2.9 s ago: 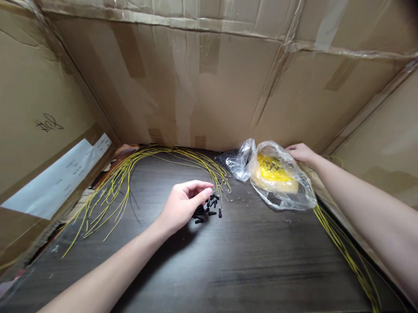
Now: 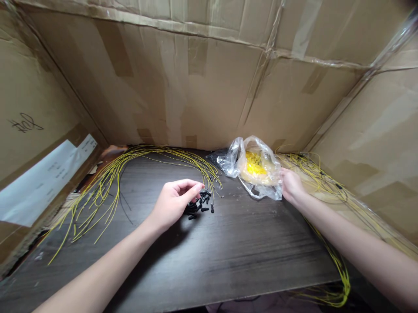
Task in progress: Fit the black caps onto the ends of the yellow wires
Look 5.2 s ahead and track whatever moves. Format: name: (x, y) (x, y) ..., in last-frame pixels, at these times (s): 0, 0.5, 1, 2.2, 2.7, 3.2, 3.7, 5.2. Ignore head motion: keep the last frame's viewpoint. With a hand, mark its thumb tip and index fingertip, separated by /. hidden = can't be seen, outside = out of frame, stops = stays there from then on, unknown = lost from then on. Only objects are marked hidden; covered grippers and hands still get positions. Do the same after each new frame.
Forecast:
clear plastic bag of yellow parts: (259, 169) (251, 167) (248, 167) (256, 167) stops
left hand: (203, 187)/(205, 190) (205, 188)/(206, 192) (204, 188)/(205, 191) (201, 192)/(206, 186) (199, 189)/(204, 184) (197, 186)/(201, 187) (192, 180)/(195, 184) (198, 162)/(195, 154)
right hand: (273, 173)/(271, 169) (256, 175)/(254, 172) (256, 173)/(259, 163) (214, 181)/(209, 180) (204, 188)/(209, 191) (211, 183)/(212, 187) (214, 178)/(212, 177) (216, 182)/(216, 187)

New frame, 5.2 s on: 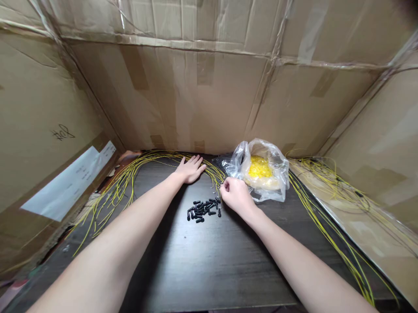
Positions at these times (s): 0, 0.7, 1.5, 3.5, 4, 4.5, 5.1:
single yellow wire: hidden hidden (160, 159) hidden hidden hidden (211, 166)
right hand: (224, 186)/(224, 191) (223, 187)/(229, 195) (237, 183)/(241, 189) unknown

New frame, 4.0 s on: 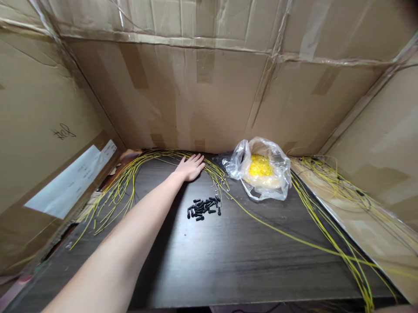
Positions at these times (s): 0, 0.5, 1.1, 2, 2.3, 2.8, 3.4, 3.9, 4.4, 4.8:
single yellow wire: hidden hidden (210, 165) (185, 156) (151, 127) (155, 159) (157, 160) (154, 160) (161, 163) (163, 163)
left hand: (204, 164)/(204, 156) (201, 148)/(217, 157) (197, 176)/(201, 186) (157, 162)/(158, 171) (141, 152)/(149, 162) (151, 161)/(155, 166) (158, 162)/(164, 168) (183, 173)/(182, 181) (200, 191)/(198, 195) (203, 191)/(200, 196)

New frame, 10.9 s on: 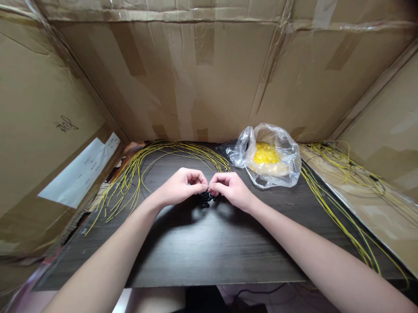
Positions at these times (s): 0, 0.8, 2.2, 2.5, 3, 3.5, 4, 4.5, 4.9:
left hand: (209, 189)/(207, 191) (206, 188)/(205, 190) (209, 187)/(207, 191) (210, 188)/(208, 192) (210, 187)/(209, 191) (209, 188)/(208, 192) (210, 188)/(208, 192) (211, 188)/(209, 189) (212, 188)/(216, 182)

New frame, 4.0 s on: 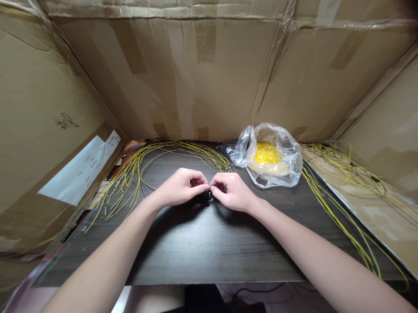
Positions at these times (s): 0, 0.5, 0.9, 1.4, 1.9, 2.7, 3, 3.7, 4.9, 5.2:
left hand: (210, 187)/(208, 191) (211, 187)/(209, 188) (212, 187)/(216, 181) (212, 186)/(212, 190) (212, 185)/(210, 190) (208, 184)/(205, 196) (209, 187)/(206, 195) (209, 186)/(205, 201) (208, 188)/(206, 193) (212, 186)/(210, 188)

